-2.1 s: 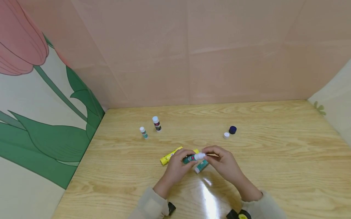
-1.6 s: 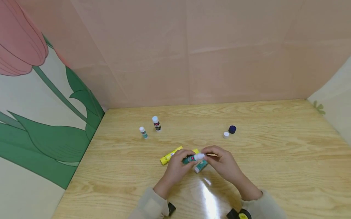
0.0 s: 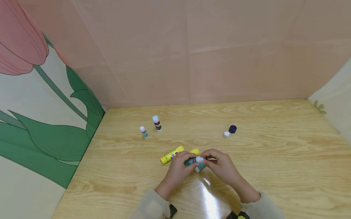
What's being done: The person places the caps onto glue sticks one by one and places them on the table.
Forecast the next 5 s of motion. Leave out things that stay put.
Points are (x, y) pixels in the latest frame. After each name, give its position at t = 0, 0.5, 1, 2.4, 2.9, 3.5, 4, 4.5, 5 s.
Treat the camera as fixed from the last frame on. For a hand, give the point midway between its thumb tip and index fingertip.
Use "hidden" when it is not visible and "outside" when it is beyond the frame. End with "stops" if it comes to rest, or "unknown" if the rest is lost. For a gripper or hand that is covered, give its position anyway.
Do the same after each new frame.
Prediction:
teal glue stick: (191, 161) (192, 161) (193, 158) (196, 155) (197, 155) (198, 156) (200, 156) stops
white glue stick cap: (200, 159) (201, 159) (200, 156) (202, 152) (202, 152) (203, 153) (204, 154) stops
right hand: (210, 159) (211, 159) (216, 156) (227, 151) (232, 144) (234, 141) (236, 137) (234, 136) (233, 136)

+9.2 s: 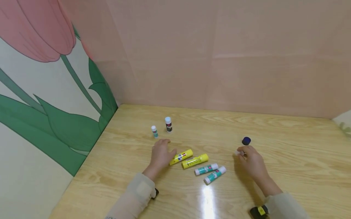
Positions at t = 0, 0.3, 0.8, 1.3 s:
left hand: (183, 145) (179, 144) (174, 140) (170, 138)

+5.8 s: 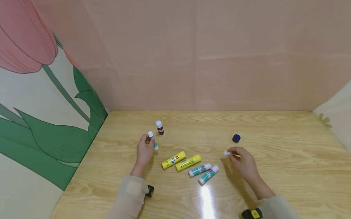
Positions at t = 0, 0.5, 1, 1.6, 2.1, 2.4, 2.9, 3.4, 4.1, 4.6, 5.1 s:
teal glue stick: (154, 141) (155, 143) (160, 145) (166, 146) (171, 146) (175, 148) (179, 150) (184, 152) (188, 155) (191, 156) (193, 157)
white glue stick cap: (227, 153) (225, 151) (223, 151) (221, 151) (221, 150) (220, 150) (218, 150) (217, 151) (214, 152) (212, 153) (210, 154)
left hand: (162, 137) (164, 137) (169, 139) (176, 143) (182, 146) (186, 147) (192, 148) (198, 151) (202, 154) (204, 155) (206, 156)
right hand: (237, 153) (235, 151) (234, 151) (232, 151) (232, 150) (231, 150) (230, 150) (228, 151) (225, 152) (223, 153) (221, 154)

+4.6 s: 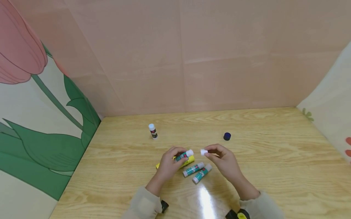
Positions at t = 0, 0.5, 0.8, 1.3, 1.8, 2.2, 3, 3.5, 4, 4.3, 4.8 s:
teal glue stick: (184, 156) (186, 157) (187, 157) (188, 158) (189, 158) (189, 159) (190, 161) (189, 162) stops
white glue stick cap: (203, 152) (202, 153) (202, 154) (201, 154) (201, 155) (201, 156) (200, 159) (199, 160) stops
left hand: (197, 154) (198, 156) (199, 156) (201, 157) (202, 158) (202, 158) (203, 161) stops
right hand: (214, 151) (212, 152) (211, 153) (211, 153) (211, 154) (211, 155) (210, 158) (210, 159) (208, 161) stops

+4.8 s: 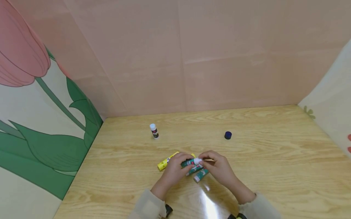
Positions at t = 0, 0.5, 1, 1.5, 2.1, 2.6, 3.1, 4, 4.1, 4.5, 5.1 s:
teal glue stick: (190, 162) (190, 163) (190, 163) (190, 162) (190, 159) (189, 155) (188, 153) (188, 151) (189, 150) stops
white glue stick cap: (199, 161) (198, 161) (198, 162) (198, 161) (197, 158) (197, 154) (195, 152) (195, 149) stops
left hand: (204, 162) (204, 163) (204, 162) (204, 162) (202, 159) (201, 155) (200, 153) (200, 151) (200, 150) stops
right hand: (208, 161) (208, 161) (208, 161) (208, 161) (212, 158) (217, 156) (219, 155) (225, 151) (226, 150) (227, 149) (230, 146)

